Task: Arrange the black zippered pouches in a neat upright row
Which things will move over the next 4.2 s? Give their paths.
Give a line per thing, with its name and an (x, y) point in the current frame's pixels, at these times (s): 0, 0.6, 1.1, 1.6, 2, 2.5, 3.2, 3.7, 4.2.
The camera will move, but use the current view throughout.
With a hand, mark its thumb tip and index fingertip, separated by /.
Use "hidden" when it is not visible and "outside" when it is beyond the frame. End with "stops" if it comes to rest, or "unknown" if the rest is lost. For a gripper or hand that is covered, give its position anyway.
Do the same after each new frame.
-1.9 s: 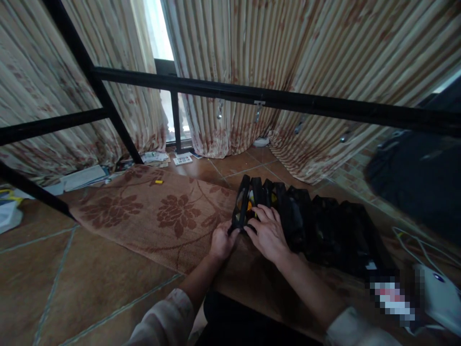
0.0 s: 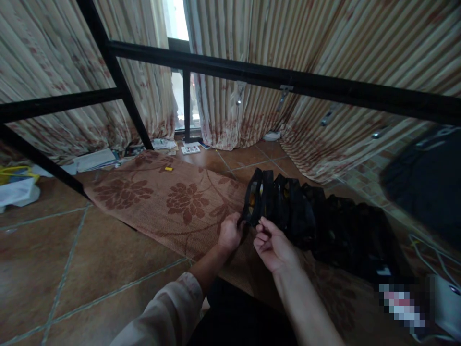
left hand: (243, 222)/(243, 225) (251, 230)/(242, 204) (252, 214)/(247, 206) (249, 230)/(239, 209) (267, 245)/(269, 229) (266, 236)/(264, 230) (263, 236)/(264, 229) (273, 249)/(277, 242) (274, 250)/(277, 243)
right hand: (261, 218)/(264, 222) (276, 230)/(278, 233) (274, 257)/(272, 261) (282, 271)/(276, 274) (289, 245)/(284, 241) (278, 233)/(275, 235) (289, 242)/(282, 240) (310, 244)/(304, 245) (337, 264)/(339, 264)

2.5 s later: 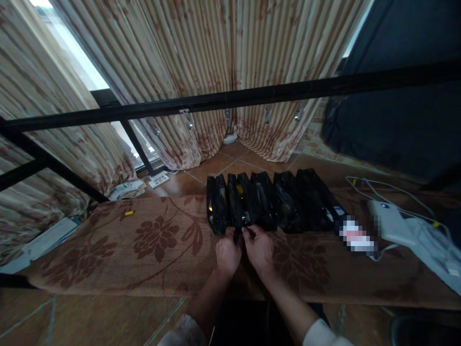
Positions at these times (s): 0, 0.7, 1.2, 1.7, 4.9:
left hand: (238, 236)/(236, 231) (236, 238)/(236, 231) (248, 246)/(250, 237) (249, 246)/(251, 238) (309, 233)/(305, 232)
right hand: (245, 229)/(244, 232) (254, 233)/(250, 234) (272, 226)/(271, 229) (299, 233)/(303, 230) (340, 224)/(337, 235)

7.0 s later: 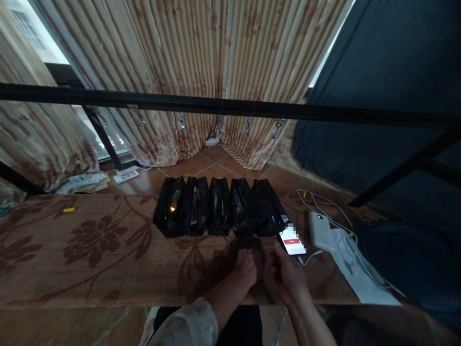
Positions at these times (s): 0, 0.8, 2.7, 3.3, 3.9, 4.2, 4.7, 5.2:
left hand: (268, 261)/(265, 256) (206, 256)/(211, 240) (224, 191)/(220, 174) (219, 187)/(216, 179) (211, 181)/(210, 172) (187, 181)/(190, 173) (198, 210)/(198, 196) (208, 196)/(204, 186)
right hand: (273, 242)/(270, 252) (221, 242)/(222, 241) (215, 173)/(216, 173) (215, 172)/(216, 171) (219, 169)/(221, 170) (205, 168)/(207, 167) unknown

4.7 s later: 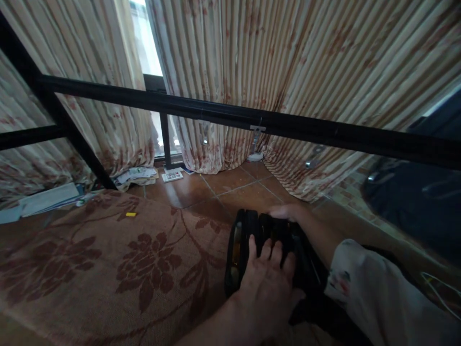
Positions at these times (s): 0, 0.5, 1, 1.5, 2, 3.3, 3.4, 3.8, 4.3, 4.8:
black zippered pouch: (239, 252) (239, 252) (239, 252) (239, 252) (247, 251) (248, 252) (247, 251) (250, 256) stops
left hand: (313, 294)/(296, 256) (318, 264)/(294, 235) (313, 263)/(291, 235) (307, 266)/(300, 240) (247, 280)/(235, 248) (242, 295)/(231, 279) (241, 286)/(228, 286) (246, 308)/(222, 275) outside/(279, 321) outside/(288, 300)

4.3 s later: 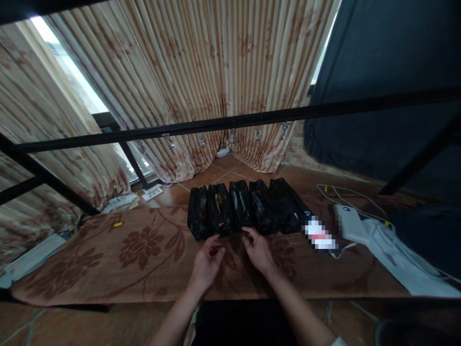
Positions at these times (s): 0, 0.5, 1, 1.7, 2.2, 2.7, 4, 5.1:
left hand: (223, 250)/(221, 238) (233, 245)/(226, 227) (236, 238)/(231, 227) (235, 234)/(232, 230) (233, 237)/(231, 229) (232, 239)/(231, 230) (228, 239)/(226, 228) (243, 229)/(244, 212)
right hand: (246, 237)/(241, 229) (245, 235)/(240, 230) (238, 229)/(242, 221) (236, 229)/(238, 232) (239, 236)/(243, 231) (240, 240)/(242, 234) (242, 216)/(238, 211) (251, 223)/(247, 212)

